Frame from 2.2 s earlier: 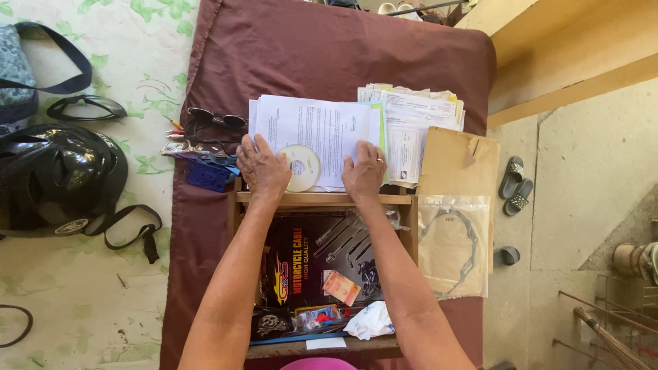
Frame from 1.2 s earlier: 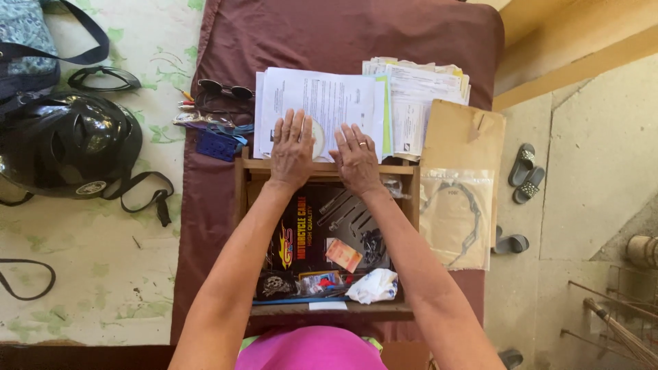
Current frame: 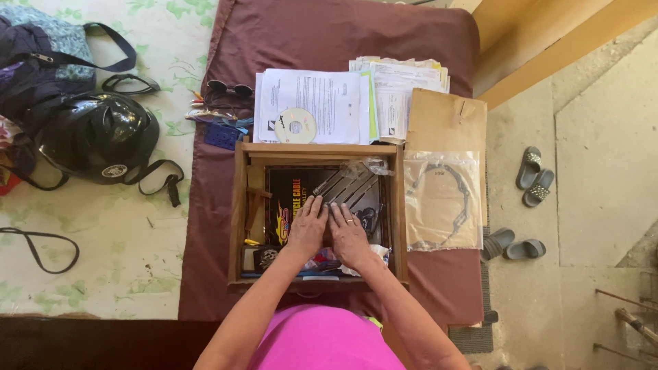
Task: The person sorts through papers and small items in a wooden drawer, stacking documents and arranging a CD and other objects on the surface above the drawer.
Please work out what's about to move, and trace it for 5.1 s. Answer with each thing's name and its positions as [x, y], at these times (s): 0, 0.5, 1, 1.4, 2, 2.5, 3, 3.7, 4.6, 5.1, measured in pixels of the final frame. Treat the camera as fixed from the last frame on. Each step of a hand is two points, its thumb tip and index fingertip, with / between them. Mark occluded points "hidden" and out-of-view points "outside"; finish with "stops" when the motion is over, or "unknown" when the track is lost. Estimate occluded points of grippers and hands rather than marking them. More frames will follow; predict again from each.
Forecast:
black pouch with white skull print: [266, 258] [266, 258] [266, 258] [266, 258] hidden hidden hidden [277, 233] [273, 230] [267, 236]
left hand: [319, 228]/[326, 207] [312, 252]/[322, 226] [323, 256]/[319, 247] [321, 254]/[318, 247] [311, 234]/[313, 234] [308, 232]/[311, 231] [281, 251]/[281, 235] [276, 231]/[275, 222] [266, 229]/[269, 221] [291, 242]/[290, 230]
right hand: [334, 240]/[328, 213] [333, 253]/[329, 230] [333, 259]/[338, 240] [333, 262]/[337, 250] [333, 256]/[337, 248] [333, 256]/[336, 248] [333, 257]/[336, 249] [333, 258]/[335, 247] [323, 240]/[321, 231] [322, 239]/[320, 231]

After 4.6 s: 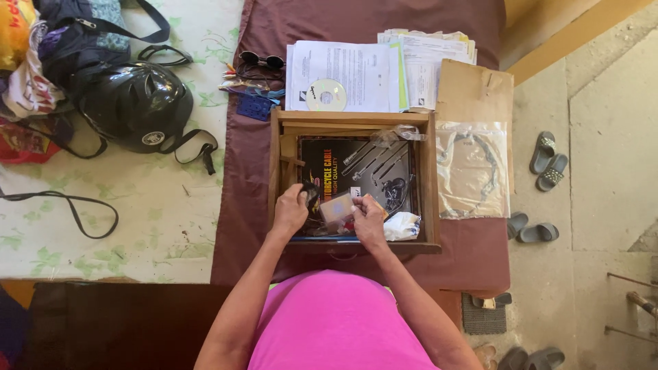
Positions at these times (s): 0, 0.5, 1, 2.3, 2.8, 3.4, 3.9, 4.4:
left hand: [303, 191]/[303, 185] [328, 202]/[327, 190] [326, 203]/[328, 196] [323, 201]/[326, 193] [323, 201]/[327, 194] [322, 199]/[324, 190] [322, 200]/[321, 189] [320, 198]/[318, 187]

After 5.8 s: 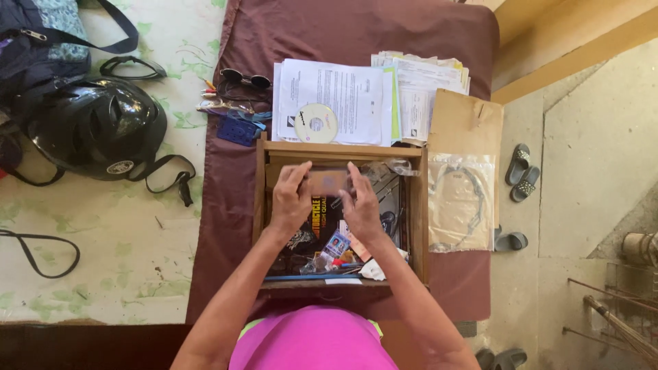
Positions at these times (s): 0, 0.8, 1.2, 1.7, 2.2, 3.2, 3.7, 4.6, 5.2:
translucent plastic card sleeve: [329, 183] [321, 122] [318, 130] [317, 130] [318, 127] stops
left hand: [305, 178]/[309, 162] [304, 114]/[303, 100] [299, 120]/[301, 110] [298, 121]/[301, 111] [299, 118]/[301, 107] [302, 119]/[304, 107] [301, 117]/[303, 106] [301, 119]/[303, 105] [310, 108]/[307, 108]
right hand: [342, 192]/[350, 164] [332, 132]/[342, 101] [328, 136]/[337, 108] [327, 132]/[333, 109] [329, 129]/[334, 109] [329, 126]/[331, 115] [329, 123]/[329, 115] [332, 116]/[331, 111] [327, 114]/[330, 115]

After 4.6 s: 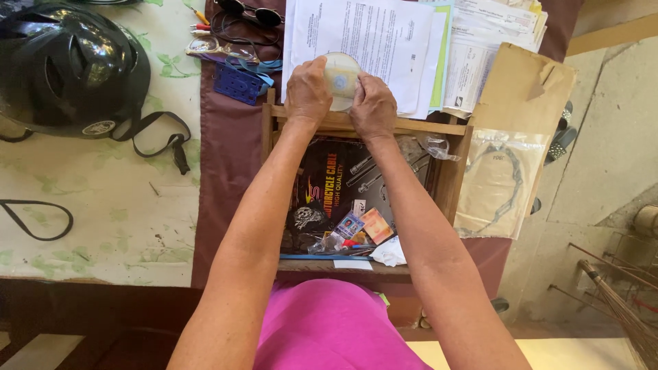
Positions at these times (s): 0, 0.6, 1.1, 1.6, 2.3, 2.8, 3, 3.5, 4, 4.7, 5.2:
blue photo ID card: [349, 226] [349, 226] [349, 226] [349, 226] hidden hidden hidden [350, 223] [354, 224] [356, 218] [349, 203]
left hand: [319, 80]/[323, 60] [332, 70]/[328, 68] [347, 131]/[356, 114] [351, 211]/[364, 188] [350, 253]/[355, 228] [349, 250]/[355, 225] [350, 254]/[357, 229] [352, 252]/[357, 232] [352, 252]/[359, 238] [345, 245]/[347, 227] [333, 227]/[335, 214]
right hand: [359, 82]/[359, 73] [354, 81]/[356, 80] [346, 132]/[349, 114] [361, 209]/[360, 194] [360, 255]/[353, 231] [353, 254]/[352, 229] [353, 254]/[351, 230] [357, 245]/[354, 227] [362, 245]/[362, 234] [368, 234]/[375, 223] [362, 234]/[376, 205]

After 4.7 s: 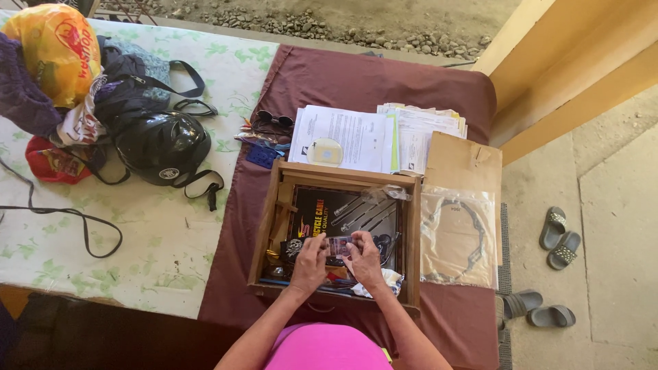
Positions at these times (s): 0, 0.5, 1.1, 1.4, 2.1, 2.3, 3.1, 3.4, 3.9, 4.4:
blue photo ID card: [340, 247] [333, 228] [332, 185] [331, 163] [331, 150] stops
left hand: [324, 249]/[326, 232] [314, 227]/[315, 215] [311, 179]/[314, 170] [310, 155]/[311, 143] [314, 144]/[315, 132] [315, 148]/[316, 137] [313, 144]/[315, 141] [310, 144]/[312, 140] [311, 149]/[312, 145] [312, 147]/[314, 145]
right hand: [345, 246]/[350, 235] [338, 238]/[346, 211] [337, 195]/[343, 168] [335, 170]/[342, 146] [336, 155]/[342, 134] [337, 157]/[342, 137] [336, 158]/[341, 141] [337, 152]/[346, 137] [338, 156]/[343, 145] [337, 153]/[337, 151]

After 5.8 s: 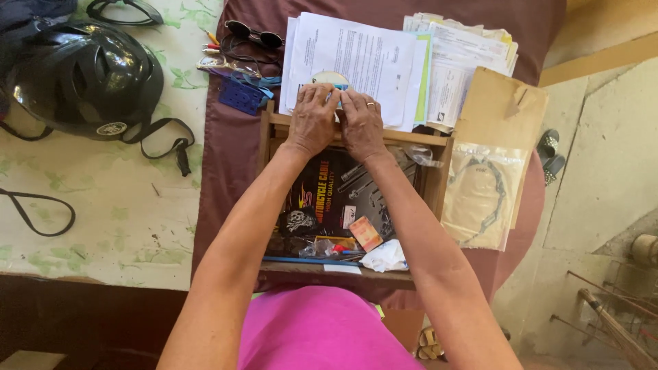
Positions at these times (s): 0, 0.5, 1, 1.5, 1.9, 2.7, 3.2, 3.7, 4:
crumpled white tissue: [385, 257] [385, 257] [385, 257] [385, 257] [375, 262] [378, 264] [382, 254] [393, 233] [394, 226]
left hand: [333, 108]/[339, 91] [340, 162]/[348, 143] [334, 213]/[342, 201] [345, 255]/[344, 252] [354, 265]/[353, 256] [372, 269]/[371, 260] [359, 265]/[361, 263] [345, 264]/[344, 258] [349, 270]/[347, 264]
right hand: [334, 108]/[340, 91] [348, 160]/[347, 143] [343, 218]/[341, 206] [355, 252]/[357, 251] [366, 264]/[370, 258] [374, 265]/[373, 263] [385, 250]/[382, 249] [406, 230]/[401, 216] [405, 232]/[408, 209]

